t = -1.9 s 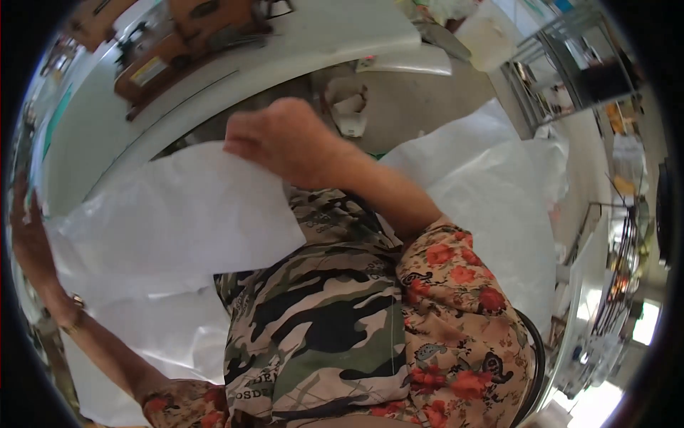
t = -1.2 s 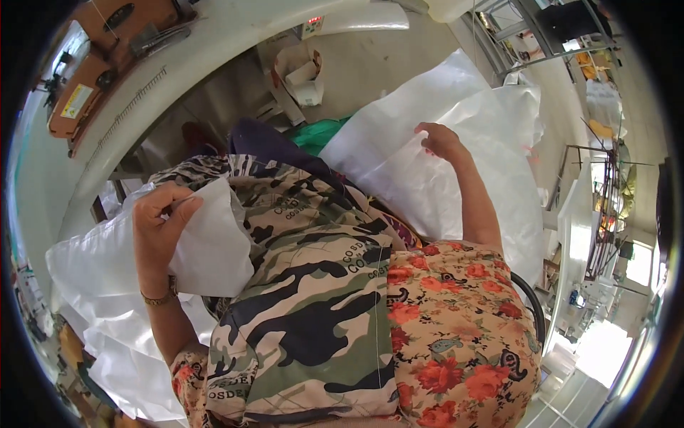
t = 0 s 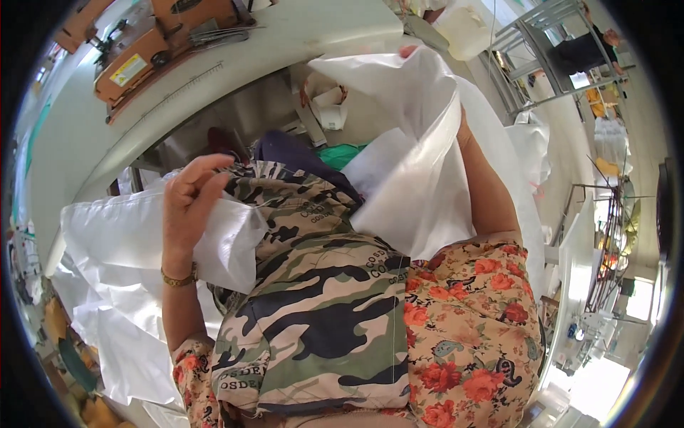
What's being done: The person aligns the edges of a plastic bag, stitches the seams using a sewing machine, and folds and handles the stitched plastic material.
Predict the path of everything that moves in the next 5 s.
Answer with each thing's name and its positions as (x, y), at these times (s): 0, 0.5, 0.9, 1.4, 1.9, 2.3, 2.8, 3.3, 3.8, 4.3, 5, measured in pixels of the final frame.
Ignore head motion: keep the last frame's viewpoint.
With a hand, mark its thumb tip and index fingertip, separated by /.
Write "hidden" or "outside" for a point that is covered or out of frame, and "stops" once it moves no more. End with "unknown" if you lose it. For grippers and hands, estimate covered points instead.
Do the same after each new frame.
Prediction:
white woven plastic bag: (150, 238) (150, 238) (150, 238) (150, 238) (150, 238) (150, 238) (150, 238) (150, 238) (104, 356) (126, 305) (147, 269)
white woven plastic sheet: (422, 150) (326, 150) (301, 198) (163, 289) (147, 348) (148, 346) (75, 271) (91, 298) (109, 196) (119, 205) (43, 285)
left hand: (223, 178)/(229, 164) (320, 218)/(335, 168) (238, 200)/(243, 186) unknown
right hand: (420, 75)/(400, 57) (259, 142)/(229, 135) (220, 172)/(201, 151) (270, 209)/(232, 176) (278, 258)/(252, 264) (291, 239)/(269, 248) (302, 70)/(292, 71) (238, 41)/(241, 53) (205, 18)/(217, 18) (189, 13)/(201, 16) (202, 135)/(173, 134)

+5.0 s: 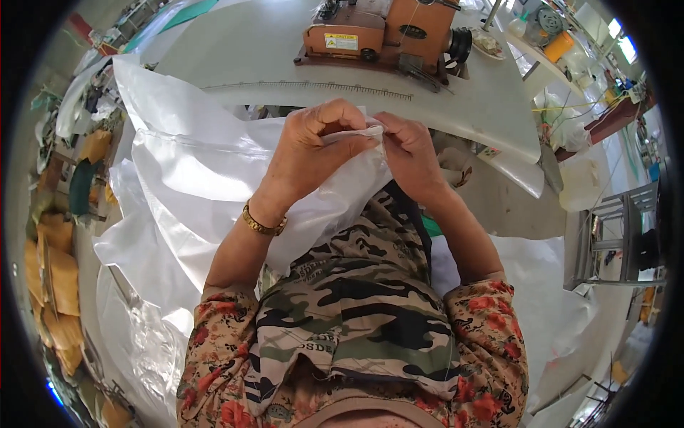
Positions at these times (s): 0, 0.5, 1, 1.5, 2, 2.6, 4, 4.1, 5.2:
white woven plastic bag: (230, 187) (232, 187) (229, 191) (232, 194) (296, 180) (299, 169) (258, 140) (262, 138) (275, 122)
white woven plastic sheet: (192, 107) (184, 107) (179, 108) (177, 115) (187, 93) (204, 79) (319, 121) (329, 111) (340, 110)
left hand: (367, 142)/(367, 130) (378, 155)/(371, 146) (383, 143)/(363, 143) (387, 139)/(363, 139) (344, 124)/(329, 120) (341, 95)/(329, 91) (243, 29)/(246, 21) (244, 23)/(244, 16) outside
right hand: (378, 138)/(360, 120) (396, 141)/(379, 128) (398, 152)/(387, 140) (385, 154)/(387, 141) (440, 148)/(443, 138) (507, 221)/(489, 205) (334, 93)/(341, 84) (332, 148)/(337, 137) (382, 137)/(387, 139)

